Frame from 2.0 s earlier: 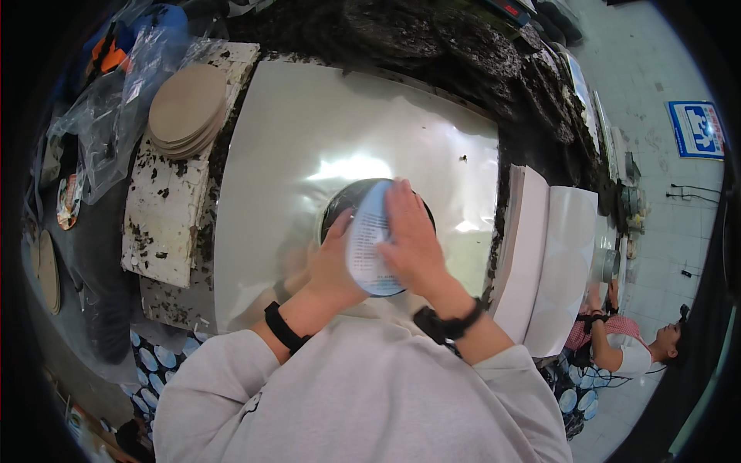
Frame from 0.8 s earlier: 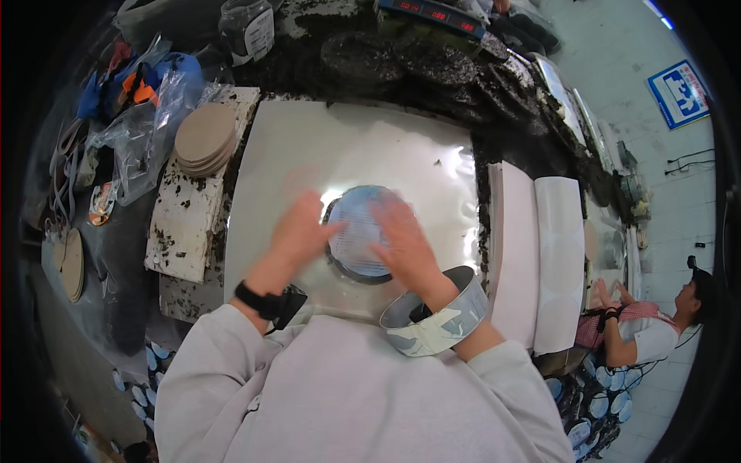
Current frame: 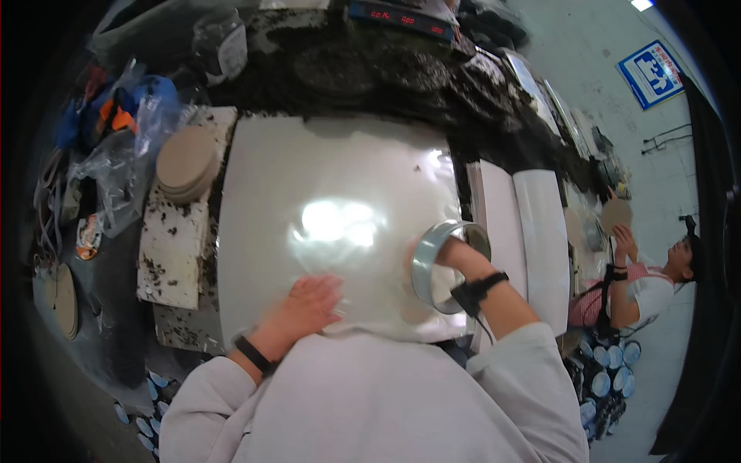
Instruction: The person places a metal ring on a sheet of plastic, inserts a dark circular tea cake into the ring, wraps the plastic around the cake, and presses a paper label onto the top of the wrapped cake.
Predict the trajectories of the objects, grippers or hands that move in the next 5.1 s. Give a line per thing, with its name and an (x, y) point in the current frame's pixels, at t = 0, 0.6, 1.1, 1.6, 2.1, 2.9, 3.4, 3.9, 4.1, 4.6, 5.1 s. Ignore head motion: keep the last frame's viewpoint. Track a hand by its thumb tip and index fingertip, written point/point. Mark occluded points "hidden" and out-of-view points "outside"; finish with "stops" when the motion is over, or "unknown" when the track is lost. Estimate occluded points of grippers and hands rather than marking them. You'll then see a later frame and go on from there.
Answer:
metal ring: (450, 266) (464, 229) (364, 239) stops
brown cardboard disc: (185, 156) (185, 156) (185, 156) (185, 156) (192, 159) (197, 166) (362, 209) hidden hidden hidden hidden
dark round tea cake: hidden (484, 103) (484, 103) (484, 103) (421, 85) (430, 74) (450, 124) (356, 203) (357, 206) (359, 215) (357, 217)
left hand: (334, 310)/(339, 298) (346, 255)/(345, 259) (360, 293)/(367, 280) (278, 230)/(244, 181) (207, 186)/(185, 144) (198, 164)/(194, 144) (384, 225)/(381, 176) (301, 187)/(306, 169) (327, 196)/(323, 164) (325, 200)/(329, 172) (338, 188)/(347, 173)
right hand: (418, 256)/(424, 259) (436, 281)/(445, 275) (356, 309)/(347, 293) (412, 148)/(413, 99) (408, 105)/(403, 78) (460, 109)/(444, 75) (485, 176)/(478, 157) (384, 248)/(363, 232) (375, 257)/(357, 235) (344, 233)/(340, 199) (334, 239)/(328, 207)

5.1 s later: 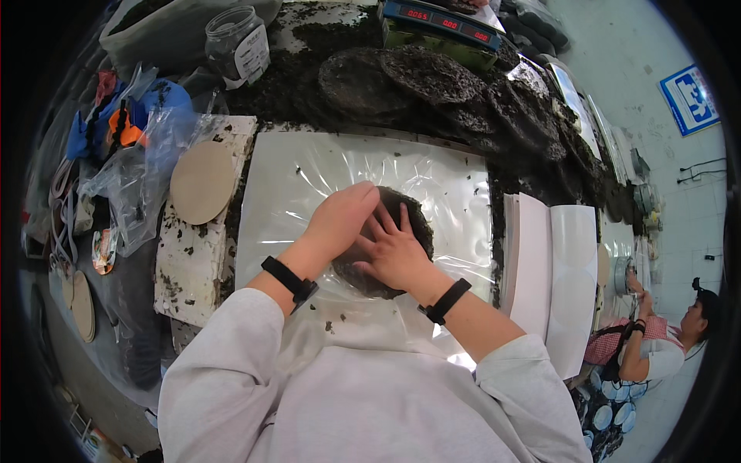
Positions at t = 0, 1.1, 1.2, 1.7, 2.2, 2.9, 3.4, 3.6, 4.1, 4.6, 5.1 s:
clear plastic sheet: (368, 243) (366, 262) (376, 260) (411, 263) (391, 269) (400, 272) (402, 269) (377, 279) (391, 274) stops
dark round tea cake: (382, 242) (386, 268) (388, 265) (387, 273) (379, 272) (389, 278) (383, 281) (383, 277) stops
empty label backing sheet: (572, 289) (572, 289) (572, 289) (572, 289) (572, 289) (572, 289) (572, 289) (572, 289) (572, 289) (533, 298) (530, 291)
left hand: (362, 213)/(374, 195) (338, 331)/(320, 277) (374, 289)/(348, 226) (393, 259)/(391, 257) (391, 287)/(396, 258) (392, 286)/(401, 260) (404, 286)/(404, 265) (397, 293)/(399, 278) (388, 294)/(388, 260) (369, 283)/(369, 252) (372, 284)/(373, 253)
right hand: (355, 265)/(351, 229) (360, 287)/(358, 256) (362, 287)/(359, 256) (375, 286)/(373, 273) (421, 312)/(422, 294) (395, 336)/(395, 303) (405, 271)/(408, 226) (391, 278)/(379, 259) (407, 300)/(399, 285) (550, 323)/(558, 311) (546, 306)/(548, 309)

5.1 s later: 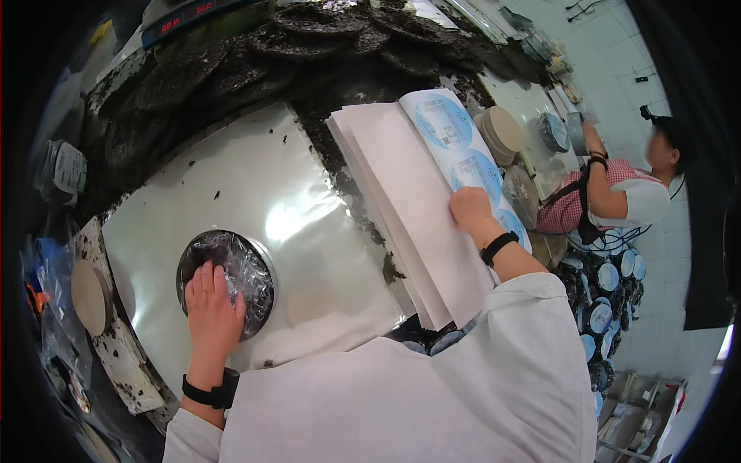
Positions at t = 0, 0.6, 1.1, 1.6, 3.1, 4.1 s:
metal ring: (227, 286) (227, 286) (227, 286) (227, 286) (341, 227) (211, 252)
round blue paper label: (476, 182) (586, 144) (220, 295) (220, 288) hidden hidden
clear plastic sheet: hidden hidden hidden hidden (236, 262) (222, 271)
left hand: (236, 296)/(218, 269) (242, 295)/(222, 268) (247, 285)/(236, 256) (241, 333)/(234, 308) (247, 345)/(241, 337) (228, 366)/(218, 358)
right hand: (462, 203)/(466, 204) (591, 143)/(591, 139) (258, 335)/(223, 299) (218, 311)/(195, 266) (306, 238)/(318, 231) (290, 380)/(263, 370)

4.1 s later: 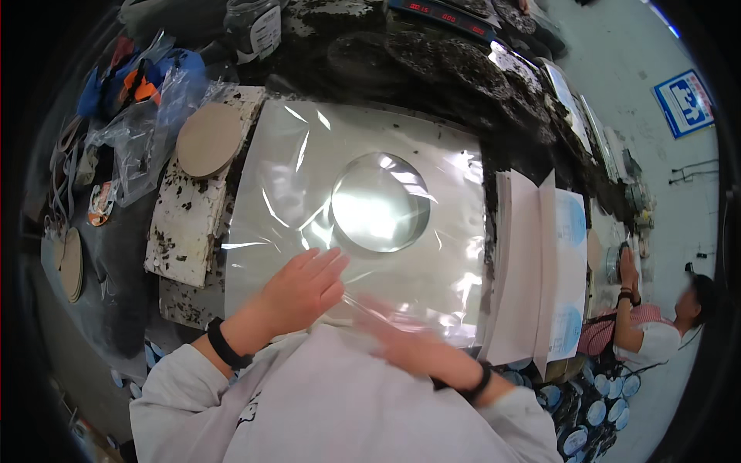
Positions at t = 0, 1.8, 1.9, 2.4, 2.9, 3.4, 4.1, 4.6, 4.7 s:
brown cardboard disc: (208, 139) (380, 200) (378, 204) hidden hidden hidden hidden hidden hidden
dark round tea cake: hidden (497, 115) (491, 120) (385, 203) (386, 204) (385, 202) (384, 216) stops
left hand: (337, 294)/(335, 281) (402, 223)/(406, 181) (399, 223)/(402, 184) (329, 159)/(330, 138) (355, 184)/(358, 151) (348, 187)/(345, 154) (377, 174)/(394, 160) (345, 203)/(345, 166) (343, 204)/(349, 174)
right hand: (382, 339)/(364, 317) (529, 177)/(522, 145) (525, 179)/(519, 148) (409, 247)/(387, 226) (371, 232)/(366, 191) (355, 234)/(352, 190) (353, 241)/(352, 204) (359, 235)/(349, 197) (372, 232)/(354, 203)

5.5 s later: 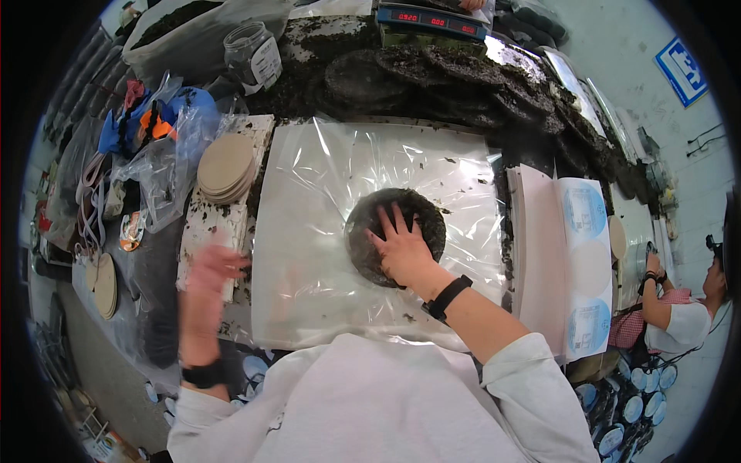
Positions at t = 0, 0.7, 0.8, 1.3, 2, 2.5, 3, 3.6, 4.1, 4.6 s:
clear plastic sheet: (380, 234) (428, 248) (432, 250) (425, 239) (417, 246) (422, 256) (416, 244) (382, 254) (389, 252) (388, 250)
dark round tea cake: (395, 237) (391, 238) (393, 242) (391, 240) (384, 243) (383, 249) (382, 258) (387, 249) stops
left hand: (249, 287)/(249, 240) (418, 273)/(437, 232) (420, 258)/(428, 249) (403, 228)/(403, 226) (404, 264)/(407, 232) (396, 267)/(401, 240) (406, 270)/(404, 251) (374, 299)/(375, 253) (397, 284)/(398, 242) (378, 284)/(384, 249)
right hand: (384, 259)/(368, 229) (384, 272)/(378, 240) (379, 276)/(371, 249) (391, 267)/(383, 260) (444, 269)/(448, 246) (409, 342)/(400, 311) (424, 295)/(435, 242) (380, 249)/(374, 238) (416, 245)/(422, 206) (542, 214)/(546, 205)

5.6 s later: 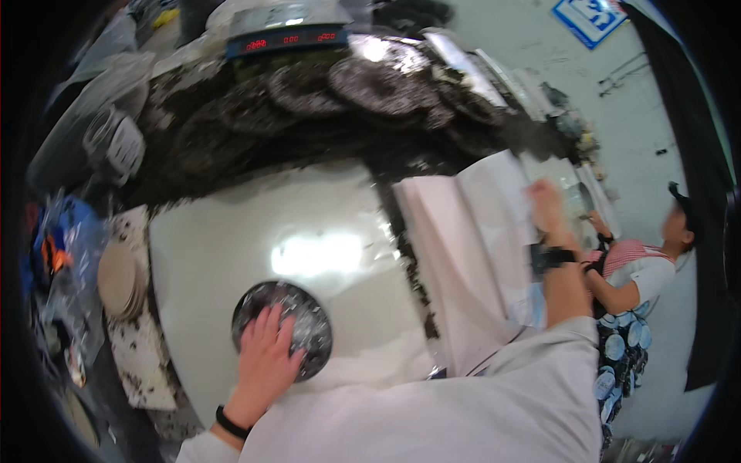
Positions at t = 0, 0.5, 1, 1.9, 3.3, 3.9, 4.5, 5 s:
metal ring: (282, 331) (282, 331) (282, 331) (334, 344) (380, 305) (378, 307) (386, 286) (272, 318)
sheet of blue labels: (507, 237) (522, 257) stops
round blue paper label: (367, 276) (288, 324) (294, 325) (292, 318) hidden hidden hidden hidden
clear plastic sheet: hidden hidden hidden (261, 305) (280, 301) (297, 309) (288, 307) (285, 318)
left hand: (300, 352)/(290, 318) (312, 341)/(305, 310) (302, 358)/(290, 321) (257, 330)/(246, 304) (287, 363)/(280, 354) (270, 346)/(267, 342) (273, 365)/(271, 361) (256, 371)/(262, 350)
right hand: (530, 190)/(536, 189) (319, 358)/(295, 347) (280, 342)/(271, 294) (285, 346)/(268, 314) (365, 306)/(366, 306) (336, 371)/(326, 358) (385, 330)/(392, 323) (311, 366)/(304, 363)

